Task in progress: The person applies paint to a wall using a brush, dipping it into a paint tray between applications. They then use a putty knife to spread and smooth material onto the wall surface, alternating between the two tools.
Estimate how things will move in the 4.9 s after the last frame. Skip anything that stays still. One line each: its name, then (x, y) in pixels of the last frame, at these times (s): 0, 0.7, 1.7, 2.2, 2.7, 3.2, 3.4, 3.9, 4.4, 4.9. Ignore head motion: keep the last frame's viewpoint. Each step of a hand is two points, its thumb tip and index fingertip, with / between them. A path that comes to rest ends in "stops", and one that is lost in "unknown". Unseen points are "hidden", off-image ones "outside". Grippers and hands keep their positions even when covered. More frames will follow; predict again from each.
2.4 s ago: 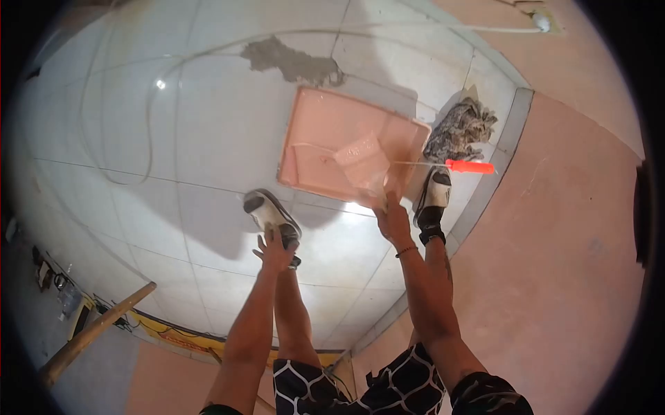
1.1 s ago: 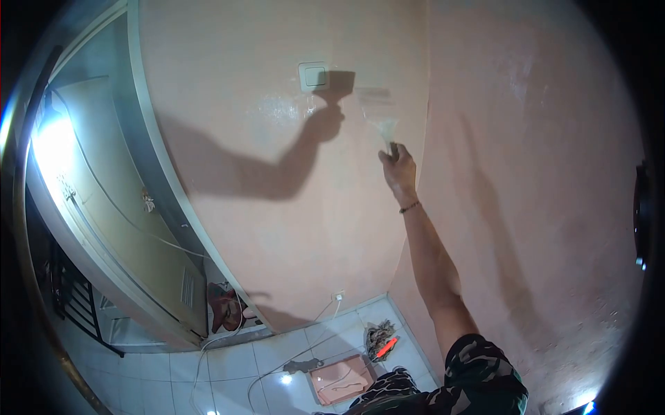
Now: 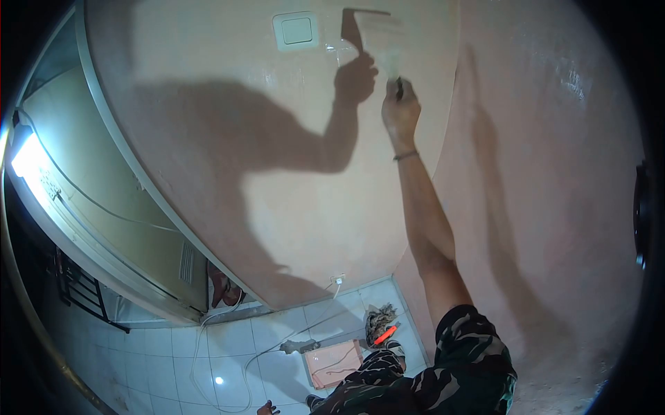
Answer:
wide flat paintbrush: (388, 50) (421, 41) (411, 109) (361, 92) (325, 85) (319, 84) (319, 82) (317, 80) (306, 86) (297, 88)
left hand: (268, 401)/(270, 402) (275, 392)/(277, 395) (280, 395)/(281, 399) (273, 401)/(275, 404) (264, 402)/(266, 405) (267, 406)/(269, 409) (266, 405)/(268, 408) stops
right hand: (392, 81)/(395, 81) (429, 69)/(430, 70) (417, 139)/(417, 135) (367, 126)/(370, 121) (333, 124)/(338, 120) (328, 119)/(332, 115) (326, 118)/(331, 115) (326, 116)/(331, 113) (312, 125)/(318, 120) (296, 124)/(303, 120)

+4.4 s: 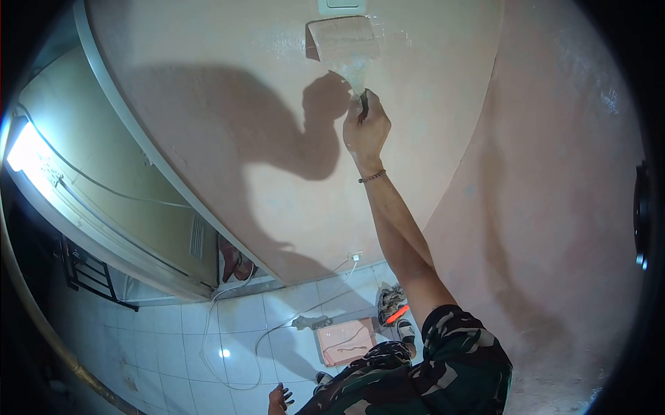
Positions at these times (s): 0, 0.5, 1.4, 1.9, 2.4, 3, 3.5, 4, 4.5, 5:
wide flat paintbrush: (351, 56) (341, 57) (351, 60) (368, 55) (410, 42) (410, 31) (407, 45) (418, 5) (418, 9) (419, 25)
right hand: (357, 99)/(363, 94) (339, 96)/(346, 93) (351, 100)/(354, 100) (372, 94)/(378, 93) (412, 80)/(414, 81) (421, 73)/(423, 70) (416, 86)/(420, 81) (433, 43)/(438, 38) (432, 49)/(439, 43) (436, 64)/(443, 56)

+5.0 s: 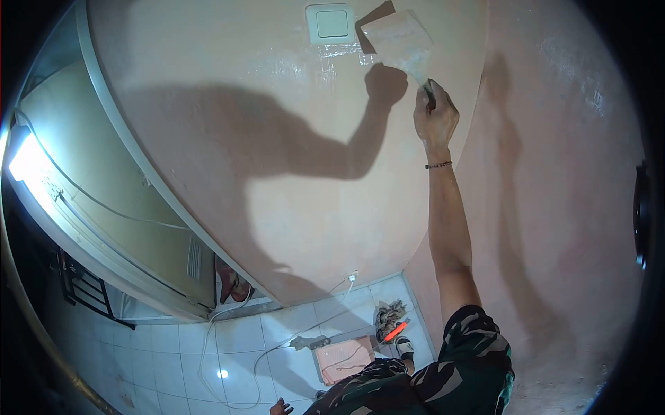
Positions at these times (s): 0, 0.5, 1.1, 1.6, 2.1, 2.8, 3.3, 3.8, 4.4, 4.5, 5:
wide flat paintbrush: (405, 51) (421, 7) outside (399, 74) (405, 119) (453, 88) (420, 224) (460, 106) (419, 183) (416, 205) (399, 129)
left hand: (281, 395)/(285, 398) (282, 391)/(286, 395) (287, 396)/(289, 398) (278, 387)/(278, 389) (288, 394)/(289, 396) (311, 366)/(307, 368) (327, 373)/(322, 376) (328, 369)/(324, 371) (319, 373)/(316, 375) (316, 373)/(313, 375) (312, 376)/(311, 379)
right hand: (422, 89)/(428, 80) (451, 39)/(456, 34) outside (414, 111)/(416, 111) (417, 158)/(419, 152) (458, 121)/(457, 118) (426, 245)/(429, 241) (487, 117)/(489, 117) (417, 207)/(423, 206) (415, 228)/(421, 226) (397, 166)/(414, 147)

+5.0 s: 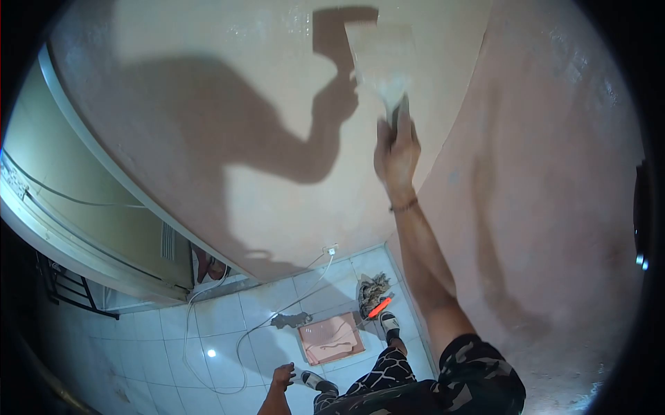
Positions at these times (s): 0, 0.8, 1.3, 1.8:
wide flat paintbrush: (387, 73) (359, 67) (302, 74) (317, 159)
left hand: (293, 364)/(292, 366) (289, 361)/(288, 361) (282, 375)/(282, 375) (273, 389)/(275, 390)
right hand: (384, 121)/(407, 96) (397, 73)/(400, 61) (323, 127)/(337, 111) (323, 195)/(328, 182)

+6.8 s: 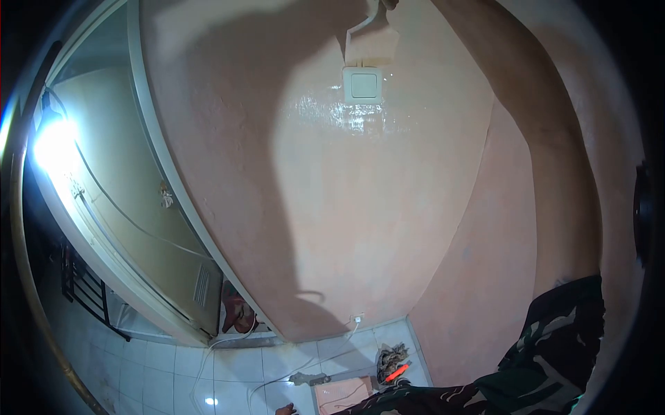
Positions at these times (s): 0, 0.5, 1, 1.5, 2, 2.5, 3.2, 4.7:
wide flat paintbrush: hidden hidden hidden (357, 380) (331, 392) (337, 389) (341, 392) (353, 389)

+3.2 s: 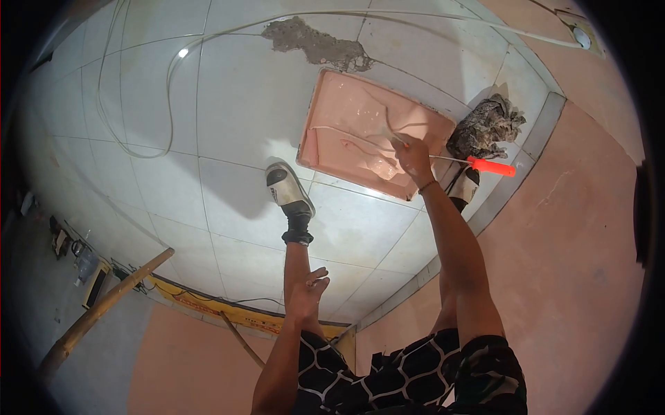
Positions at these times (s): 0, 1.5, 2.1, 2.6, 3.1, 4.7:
wide flat paintbrush: (378, 126) (408, 138) (399, 120) (365, 116) (414, 144) hidden
left hand: (326, 283)/(325, 272) (323, 283)/(323, 274) (322, 287)/(322, 276) (306, 285)/(307, 279) (317, 281)/(317, 273) unknown
right hand: (394, 141)/(393, 137) (420, 161)/(427, 154) (396, 134)/(398, 136) (385, 131)/(389, 121) (425, 169)/(432, 164) unknown

